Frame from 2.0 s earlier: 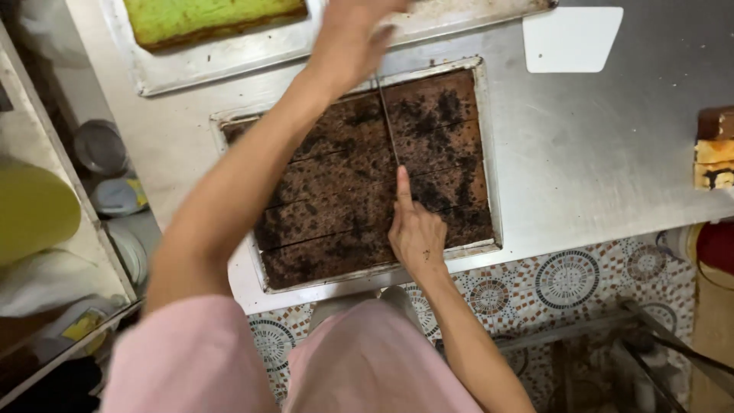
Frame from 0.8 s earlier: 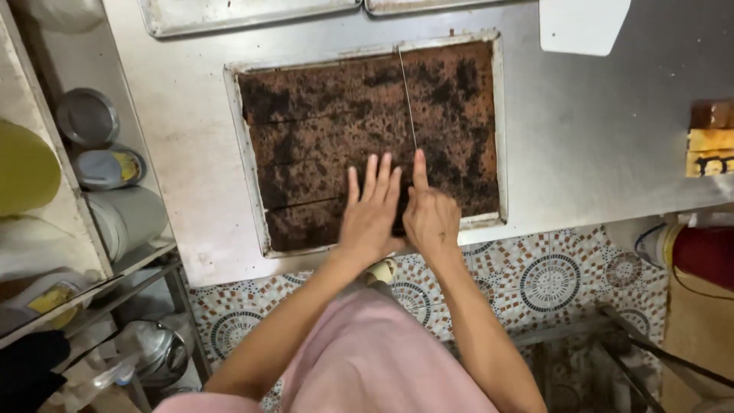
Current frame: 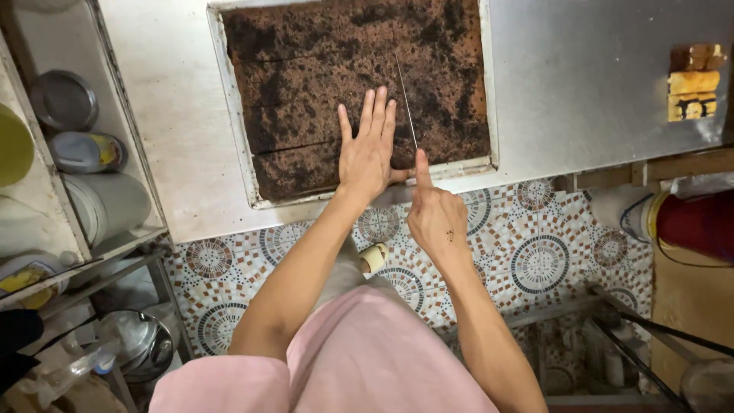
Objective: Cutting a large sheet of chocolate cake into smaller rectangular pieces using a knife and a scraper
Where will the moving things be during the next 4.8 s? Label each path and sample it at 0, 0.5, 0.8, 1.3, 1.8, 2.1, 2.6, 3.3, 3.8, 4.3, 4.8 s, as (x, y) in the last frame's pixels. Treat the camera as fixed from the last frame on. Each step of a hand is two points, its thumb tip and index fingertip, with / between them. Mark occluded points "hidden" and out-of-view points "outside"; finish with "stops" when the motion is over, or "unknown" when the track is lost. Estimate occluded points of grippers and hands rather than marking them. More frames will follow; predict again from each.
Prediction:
long kitchen knife: (408, 111) (412, 153) (413, 159) (413, 171) (458, 124) outside outside (446, 22) (455, 81) (459, 107) (462, 139)
left hand: (408, 177)/(393, 105) (415, 179)/(391, 103) (411, 178)/(392, 102) (408, 181)/(391, 102) (419, 182)/(410, 98) (448, 169)/(438, 104) stops
right hand: (417, 194)/(421, 157) (431, 233)/(431, 193) (436, 243)/(433, 202) (432, 261)/(432, 219) (455, 212)/(463, 174) (445, 91)/(452, 46) (442, 93)/(449, 48) (450, 111)/(454, 67) (460, 165)/(464, 124) (472, 184)/(474, 152) (471, 225)/(469, 182)

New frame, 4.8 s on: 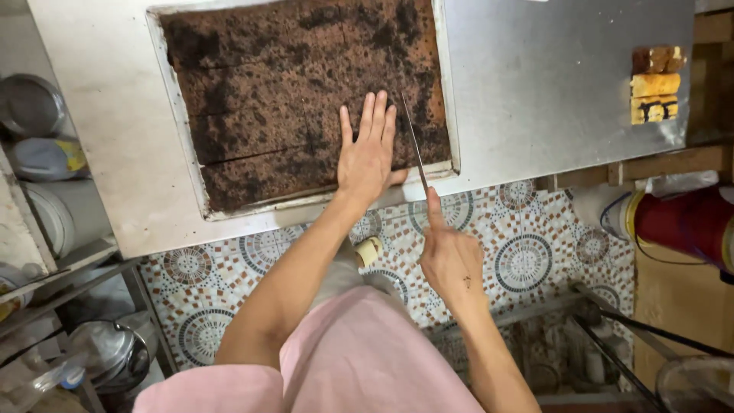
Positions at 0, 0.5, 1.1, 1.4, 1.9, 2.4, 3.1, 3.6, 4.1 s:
long kitchen knife: (415, 147) (414, 166) (403, 100) outside outside (377, 65) (389, 132) (398, 187) (428, 176)
left hand: (405, 174)/(393, 107) (409, 176)/(392, 104) (395, 182)/(386, 105) (385, 189)/(376, 117) (389, 178)/(375, 118) (379, 157)/(375, 111) (388, 174)/(375, 109) (389, 175)/(374, 106) (385, 179)/(376, 106)
right hand: (425, 235)/(424, 191) (433, 248)/(433, 211) (411, 194)/(416, 154) (378, 84)/(380, 35) (372, 88)/(374, 41) (389, 152)/(391, 109) (406, 219)/(407, 179) (415, 267)/(417, 229) (429, 255)/(436, 220)

